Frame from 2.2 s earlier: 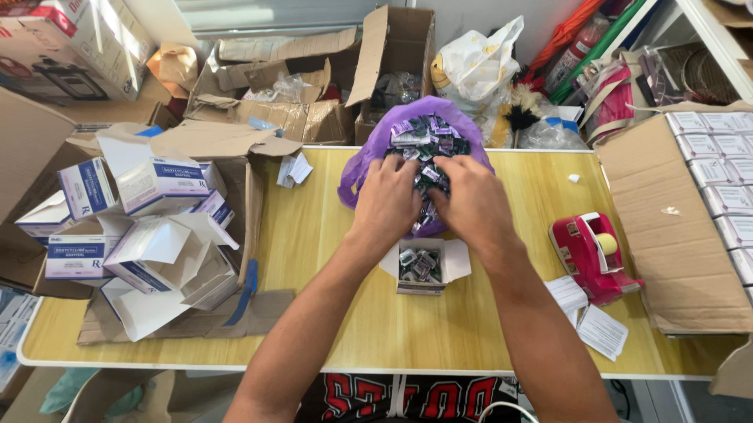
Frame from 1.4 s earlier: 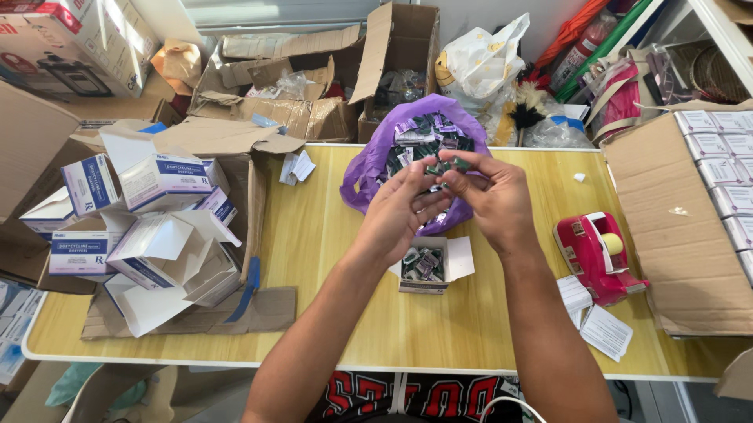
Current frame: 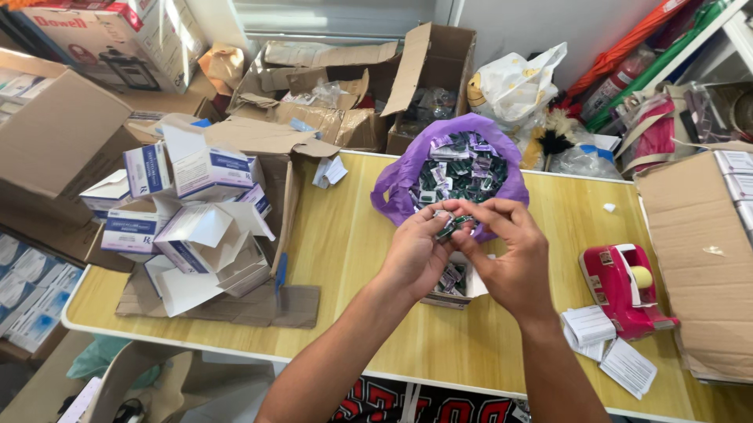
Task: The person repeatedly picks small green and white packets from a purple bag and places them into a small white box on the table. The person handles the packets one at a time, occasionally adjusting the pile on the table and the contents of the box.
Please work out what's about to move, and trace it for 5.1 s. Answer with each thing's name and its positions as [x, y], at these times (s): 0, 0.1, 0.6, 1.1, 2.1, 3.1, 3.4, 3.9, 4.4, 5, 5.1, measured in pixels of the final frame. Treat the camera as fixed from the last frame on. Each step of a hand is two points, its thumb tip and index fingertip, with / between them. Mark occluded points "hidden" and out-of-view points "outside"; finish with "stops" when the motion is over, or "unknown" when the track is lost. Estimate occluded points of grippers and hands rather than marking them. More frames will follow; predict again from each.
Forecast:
handful of green and white packets: [452, 226] [451, 223] [458, 221] [449, 222] [450, 232] [449, 239] stops
left hand: [443, 211]/[456, 204] [444, 212]/[455, 203] [450, 214]/[461, 207] [447, 215]/[459, 207] [455, 232]/[464, 222] [456, 244]/[461, 230] [459, 245]/[463, 230] [452, 241]/[455, 231] [453, 243]/[456, 235] [450, 240]/[454, 233] [448, 240]/[450, 231]
right hand: [456, 236]/[465, 202] [454, 241]/[461, 207] [464, 230]/[476, 203] [463, 235]/[469, 219] [462, 244]/[472, 233] [466, 247]/[470, 228] [469, 245]/[471, 227] [467, 248]/[470, 235] [468, 253]/[471, 240] [468, 253]/[474, 247] [471, 253]/[477, 247]

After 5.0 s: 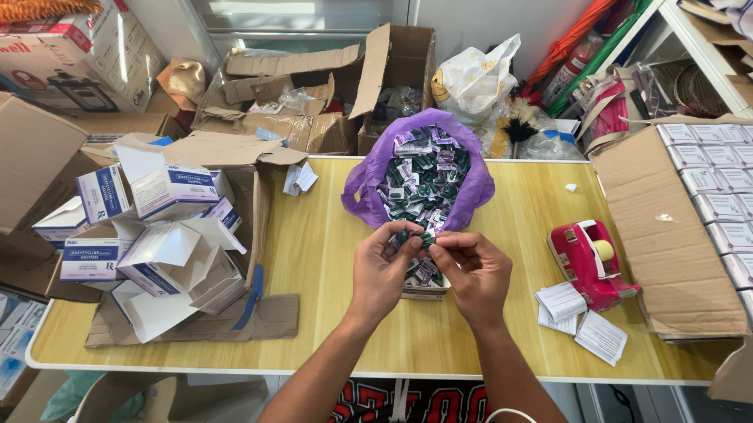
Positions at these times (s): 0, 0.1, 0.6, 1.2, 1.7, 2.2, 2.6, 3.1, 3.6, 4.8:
handful of green and white packets: [415, 239] [415, 237] [402, 235] [406, 245] [400, 247] [406, 255] [403, 243] [408, 251] hidden hidden
left hand: [417, 237]/[420, 230] [415, 237]/[417, 228] [408, 235]/[410, 227] [414, 248]/[417, 240] [417, 247]/[410, 239] [422, 258]/[417, 250] [418, 248]/[416, 226] [423, 243]/[431, 230] [437, 247]/[443, 241] [414, 197]/[415, 182]
right hand: [436, 248]/[440, 241] [438, 247]/[443, 241] [435, 255]/[448, 233] [437, 264]/[445, 240] [436, 259]/[442, 239] [423, 264]/[427, 245] [439, 257]/[442, 241] [456, 246]/[456, 235] [457, 242]/[457, 233] [429, 190]/[426, 174]

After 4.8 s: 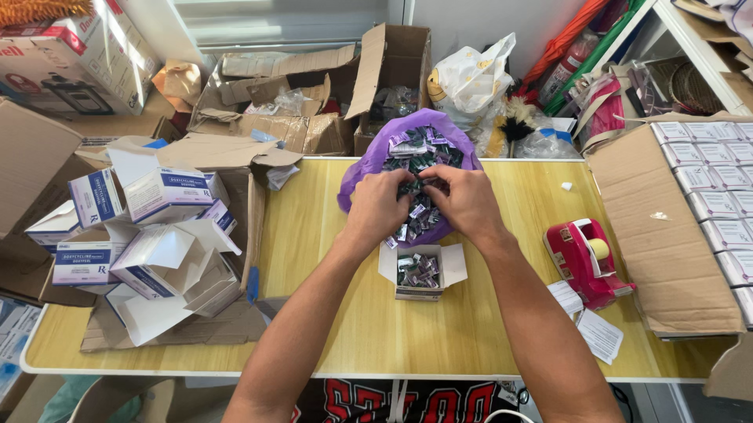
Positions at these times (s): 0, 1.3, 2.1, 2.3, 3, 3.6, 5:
handful of green and white packets: [415, 186] [414, 184] [415, 169] [421, 172] [373, 179] [332, 230] [362, 250]
left hand: [411, 197]/[412, 182] [400, 161]/[415, 166] [394, 145]/[412, 157] [403, 147]/[417, 157] [351, 151]/[365, 157] [317, 198]/[327, 212] [351, 212]/[361, 235]
right hand: [426, 190]/[423, 174] [429, 177]/[426, 164] [438, 177]/[435, 159] [422, 191]/[428, 162] [482, 215]/[483, 202] [452, 254]/[442, 240] [436, 247]/[443, 239]

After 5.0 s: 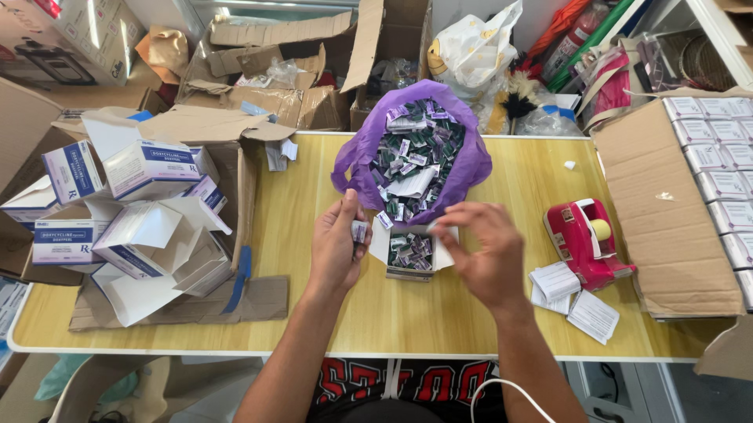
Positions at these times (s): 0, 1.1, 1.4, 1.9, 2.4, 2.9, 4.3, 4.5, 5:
handful of green and white packets: [358, 233] [389, 232] [403, 223] [393, 218] [390, 224] [395, 236] hidden hidden [369, 217]
left hand: [347, 192]/[357, 217] [369, 194]/[387, 209] [395, 199]/[413, 209] [400, 219]/[409, 218] [412, 236]/[400, 228] [399, 198]/[414, 222] [402, 189]/[419, 204] [409, 194]/[419, 204] [387, 195]/[391, 216]
right hand: [435, 230]/[442, 221] [384, 250]/[388, 215] [410, 233]/[412, 205] [441, 232]/[441, 218] [443, 230]/[444, 217] [418, 239]/[424, 223] [413, 239]/[407, 221] [411, 243]/[405, 226] [430, 232]/[433, 226]

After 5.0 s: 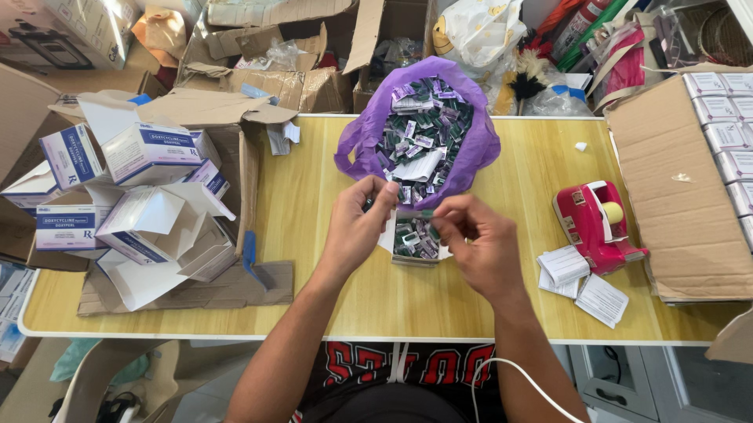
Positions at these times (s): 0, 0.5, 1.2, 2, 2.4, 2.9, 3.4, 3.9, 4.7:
handful of green and white packets: [372, 206] [378, 224] [407, 214] [394, 215] [381, 222] [381, 220] [375, 215] [398, 224] hidden
left hand: [391, 183]/[395, 204] [380, 183]/[392, 200] [411, 221]/[420, 200] [398, 213]/[405, 203] [411, 220]/[408, 211] [411, 216]/[403, 216] [411, 197]/[396, 206] [433, 216]/[429, 221] [388, 188]/[403, 192]
right hand: [434, 220]/[437, 214] [430, 216]/[432, 207] [421, 224]/[424, 208] [441, 215]/[450, 197] [443, 218]/[457, 204] [430, 233]/[436, 217] [440, 232]/[447, 218] [424, 234]/[432, 216] [433, 247]/[436, 227]

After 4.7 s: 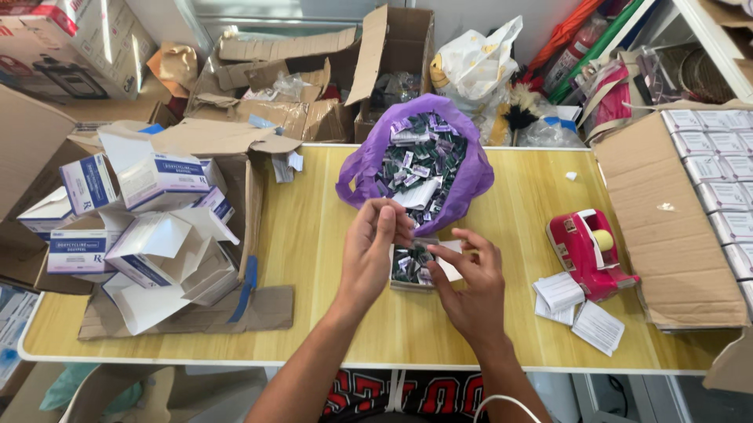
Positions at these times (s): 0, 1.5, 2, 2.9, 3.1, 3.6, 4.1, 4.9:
handful of green and white packets: hidden [422, 150] [421, 138] [399, 155] [401, 153] [413, 162] [415, 193] [363, 256]
left hand: [388, 208]/[402, 212] [415, 159]/[416, 142] [417, 141]/[417, 129] [392, 135]/[404, 132] [392, 129]/[399, 129] [404, 140]/[422, 144] [406, 172]/[423, 180] [373, 250]/[385, 251]
right hand: [431, 265]/[434, 247] [424, 158]/[425, 139] [423, 144]/[421, 138] [386, 149]/[391, 128] [416, 134]/[427, 110] [413, 168]/[414, 143] [424, 177]/[424, 168] [426, 255]/[430, 238]

